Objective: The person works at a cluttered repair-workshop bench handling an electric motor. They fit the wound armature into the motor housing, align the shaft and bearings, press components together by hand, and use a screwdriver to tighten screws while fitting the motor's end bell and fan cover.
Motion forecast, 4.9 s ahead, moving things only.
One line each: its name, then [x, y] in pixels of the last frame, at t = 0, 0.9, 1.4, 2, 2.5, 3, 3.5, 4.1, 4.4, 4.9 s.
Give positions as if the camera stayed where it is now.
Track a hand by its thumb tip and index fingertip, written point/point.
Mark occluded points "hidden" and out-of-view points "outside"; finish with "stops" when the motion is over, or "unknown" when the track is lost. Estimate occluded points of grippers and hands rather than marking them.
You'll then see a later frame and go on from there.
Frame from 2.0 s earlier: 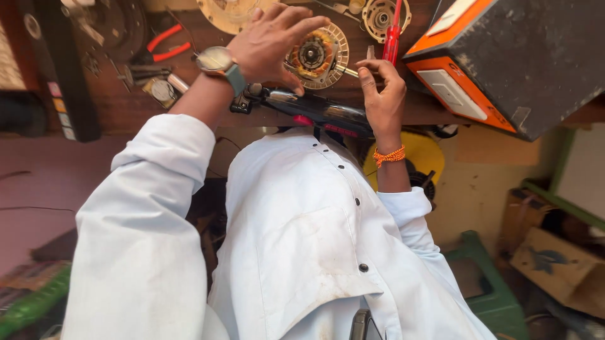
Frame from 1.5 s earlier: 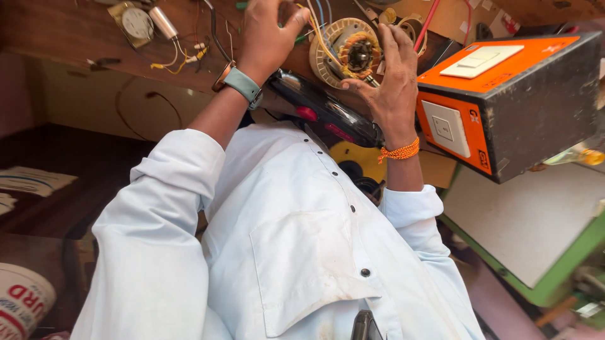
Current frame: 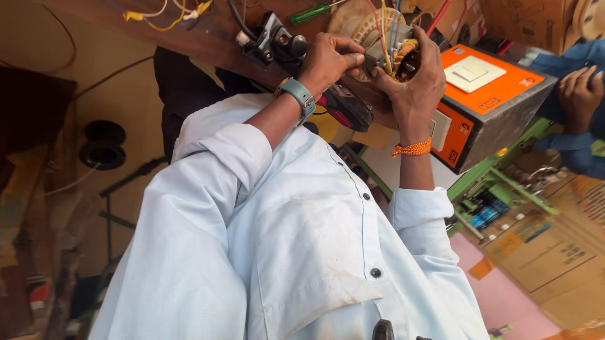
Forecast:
electric motor with copper-wound stator: [392, 54] [392, 58] [392, 58] [392, 58] [375, 65] [373, 68] [373, 69] [367, 69] [371, 60] [392, 56]
left hand: [364, 55]/[367, 50] [331, 27]/[332, 31] outside [382, 6]/outside [355, 39]/[345, 25] [338, 48]/[345, 41] [347, 48]/[361, 37] [337, 50]/[357, 37] [344, 32]/[351, 20] [380, 7]/outside
right hand: [375, 72]/[415, 30] [470, 130]/[451, 113] [417, 120]/[394, 125] [362, 111]/[393, 81] [333, 100]/[383, 58] [338, 105]/[393, 60] [342, 98]/[389, 53] [341, 87]/[392, 49] [339, 90]/[405, 35] [383, 110]/[385, 95]

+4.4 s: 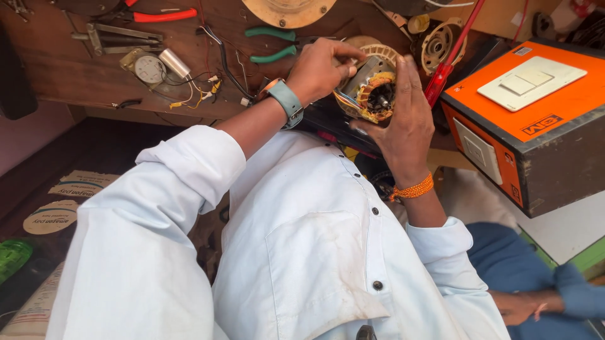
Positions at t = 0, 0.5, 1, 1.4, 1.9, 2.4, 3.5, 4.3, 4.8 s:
slotted metal motor end bell: [441, 45] [441, 45] [441, 45] [441, 45] [441, 45] [441, 45] [441, 45] [501, 60] [333, 147]
left hand: [355, 66]/[362, 52] [352, 47]/[352, 40] [369, 77]/[376, 39] [343, 29]/[331, 8] [302, 55]/[303, 48] [130, 55]/[140, 62] [246, 15]/[250, 26] [356, 80]/[359, 70] [340, 88]/[294, 8]
right hand: [351, 125]/[403, 60] [402, 141]/[414, 121] [405, 150]/[403, 143] [412, 155]/[405, 149] [420, 151]/[415, 143] [432, 133]/[424, 126] [427, 57]/[427, 52] [563, 58]/[551, 40] [409, 102]/[400, 79]

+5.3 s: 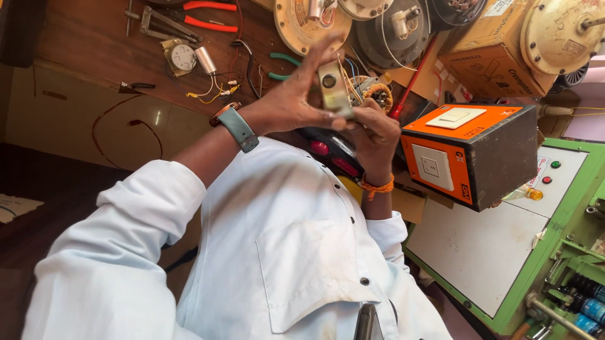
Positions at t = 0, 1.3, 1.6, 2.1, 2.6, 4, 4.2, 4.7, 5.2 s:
slotted metal motor end bell: [335, 89] [315, 73] [333, 87] stops
left hand: [350, 131]/[348, 24] [318, 57]/[312, 65] [321, 60]/[316, 34] [357, 57]/[364, 50] [349, 71]/[358, 47] [359, 49]/[349, 61] [357, 64]/[356, 43] [360, 52]/[357, 66] [307, 51]/[304, 48]
right hand: [343, 118]/[345, 107] [370, 49]/[359, 46] [375, 52]/[370, 48] [370, 53]/[362, 55] [362, 61]/[354, 62] [358, 60]/[360, 57] [362, 58]/[357, 61] [364, 62]/[367, 61] [374, 67]/[382, 65]

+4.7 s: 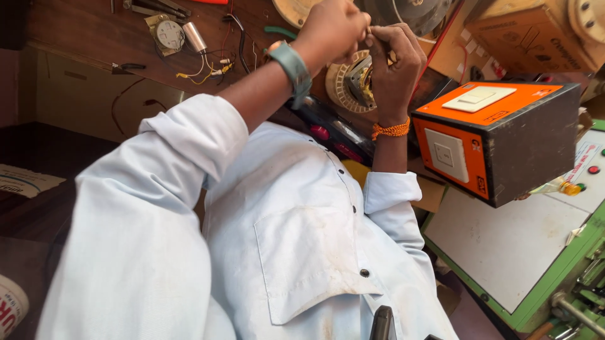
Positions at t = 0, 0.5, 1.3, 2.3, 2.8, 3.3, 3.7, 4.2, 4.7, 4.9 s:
slotted metal motor end bell: [299, 66] [299, 66] outside [356, 31] [364, 42] [362, 49] [379, 58] [408, 85] [412, 80] [416, 79]
left hand: [365, 19]/[361, 37] [307, 21]/[305, 17] [325, 22]/[331, 8] [304, 10]/outside [308, 16]/[336, 1] [310, 21]/[336, 6] [327, 33]/[350, 20] [357, 59]/[367, 35] [397, 68]/[404, 39] [381, 34]/[384, 10]
right hand: [368, 31]/[372, 30] [382, 38]/[392, 35] [391, 45]/[393, 35] [330, 53]/[333, 44] [335, 47]/[340, 40] [342, 49]/[345, 45] [334, 53]/[339, 46] [419, 80]/[416, 64] [414, 81]/[418, 34] [400, 87]/[432, 35]

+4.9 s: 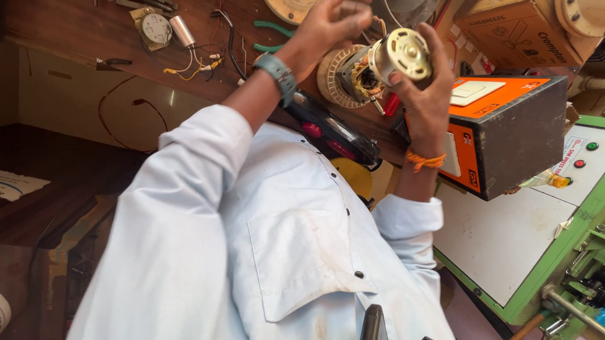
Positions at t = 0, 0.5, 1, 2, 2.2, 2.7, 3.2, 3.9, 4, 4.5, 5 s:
slotted metal motor end bell: [403, 57] [387, 79] [384, 85] [377, 88] [377, 87] [376, 85] [375, 82] [376, 81] [375, 79] [383, 83] [382, 82]
left hand: [369, 25]/[373, 1] [376, 37]/[378, 32] [379, 39]/[376, 34] [350, 107]/[385, 51] [353, 110]/[385, 55] [357, 110]/[388, 49] [359, 104]/[392, 46] [363, 106]/[395, 40] [359, 104]/[396, 44] [386, 78]/[364, 43] [382, 75]/[350, 24]
right hand: [390, 79]/[422, 27] [355, 98]/[414, 52] [357, 104]/[402, 58] [359, 113]/[396, 61] [345, 112]/[395, 58] [344, 94]/[389, 58] [344, 98]/[383, 55] [342, 92]/[384, 51] [339, 87]/[385, 43] outside/[580, 155] [528, 68]/[497, 89]

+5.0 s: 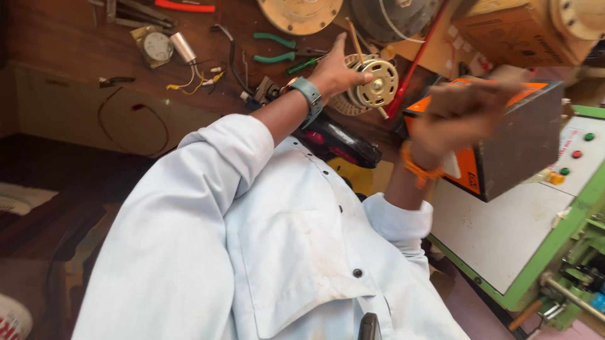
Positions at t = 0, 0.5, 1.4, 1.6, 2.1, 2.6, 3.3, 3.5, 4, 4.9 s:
electric motor with copper-wound stator: [361, 84] [356, 82] [356, 85] [355, 84] [354, 85] [352, 87] [402, 81] [411, 88] [387, 77] [383, 78]
slotted metal motor end bell: [376, 83] [372, 79] [371, 80] [371, 80] [369, 81] [368, 80] [376, 92] [385, 103] [363, 87] [358, 88]
left hand: [376, 77]/[344, 26] [372, 75]/[355, 36] [369, 74]/[337, 79] [368, 73]/[334, 82] [369, 71]/[340, 65] [375, 84]/[353, 66] [356, 94]/[391, 54] [386, 112]/[412, 52] [397, 70]/[387, 31] [389, 55]/[381, 43]
right hand: [516, 75]/[487, 94] [438, 75]/[417, 86] [375, 108]/[365, 112] [377, 107]/[370, 110] [383, 108]/[356, 114] [373, 105]/[362, 120] [419, 108]/[405, 120] [412, 115]/[396, 125] [390, 107]/[378, 126] [384, 105]/[384, 114]

